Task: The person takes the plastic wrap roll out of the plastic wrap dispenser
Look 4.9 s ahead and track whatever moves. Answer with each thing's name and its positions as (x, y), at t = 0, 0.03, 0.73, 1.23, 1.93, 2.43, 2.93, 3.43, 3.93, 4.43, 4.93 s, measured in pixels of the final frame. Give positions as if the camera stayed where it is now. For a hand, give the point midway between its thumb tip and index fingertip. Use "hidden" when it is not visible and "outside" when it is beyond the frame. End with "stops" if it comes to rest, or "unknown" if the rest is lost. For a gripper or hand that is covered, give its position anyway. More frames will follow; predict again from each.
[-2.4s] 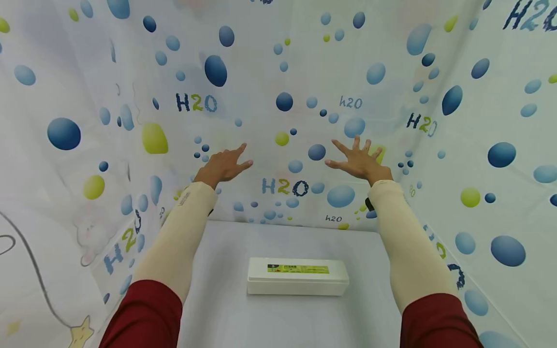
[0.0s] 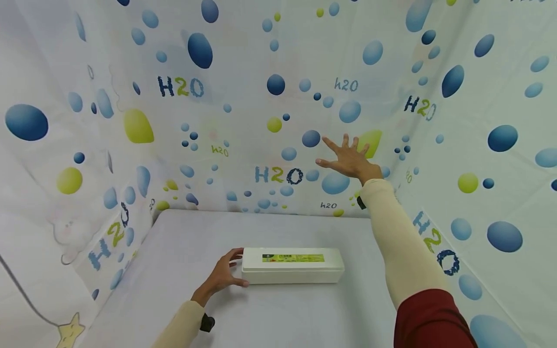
white dispenser lid with yellow-green label: (292, 259) (292, 259) (292, 259) (292, 259) (292, 259) (292, 258) (292, 258) (293, 256) (299, 247) (313, 237) (338, 234)
right hand: (314, 149) (314, 150) (308, 185) (294, 219) (279, 255) (281, 262) (281, 260) (281, 258) (289, 249) (303, 239) (326, 237)

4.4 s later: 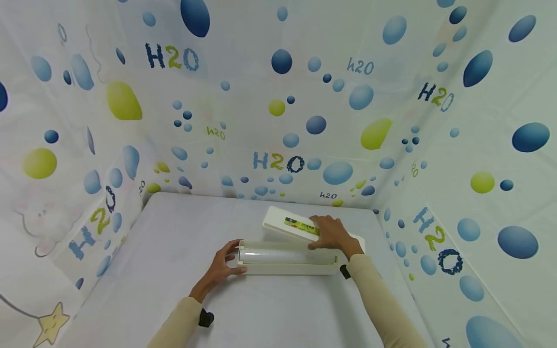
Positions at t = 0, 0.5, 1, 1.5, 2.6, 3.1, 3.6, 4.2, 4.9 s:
white dispenser lid with yellow-green label: (313, 231) (339, 229) (349, 231) (359, 238) (365, 268) stops
right hand: (302, 233) (326, 231) (337, 234) (347, 239) (355, 272) (353, 274) (346, 240) (317, 242) (314, 254)

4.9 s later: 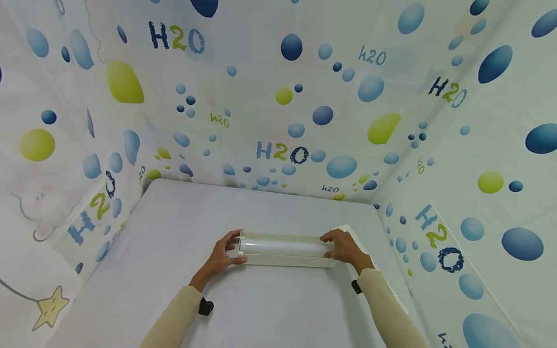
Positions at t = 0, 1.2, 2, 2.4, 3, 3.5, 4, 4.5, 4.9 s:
plastic wrap roll: (287, 247) (287, 247) (288, 245) (287, 233) (285, 214) (282, 214) (280, 217) stops

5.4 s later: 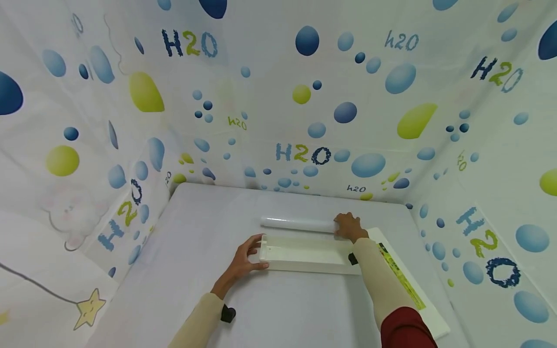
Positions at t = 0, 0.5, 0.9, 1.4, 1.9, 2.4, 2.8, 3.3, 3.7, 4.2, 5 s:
white dispenser lid with yellow-green label: (402, 276) (402, 276) (402, 276) (402, 276) (402, 276) (402, 276) (400, 269) (400, 270) (402, 264) (397, 240) (352, 210)
right hand: (328, 228) (327, 228) (327, 223) (351, 207) (379, 233) (383, 264) (384, 268) (384, 267) (388, 261) (382, 239) (338, 212)

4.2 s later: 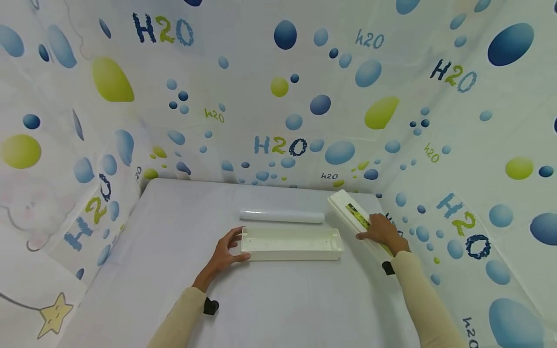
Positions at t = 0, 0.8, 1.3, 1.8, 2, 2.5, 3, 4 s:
white dispenser lid with yellow-green label: (369, 232) (328, 205) (303, 215) (299, 225) (295, 227) (292, 232) (326, 217) (377, 249)
right hand: (355, 232) (315, 207) (292, 217) (286, 227) (283, 229) (281, 235) (313, 217) (361, 247)

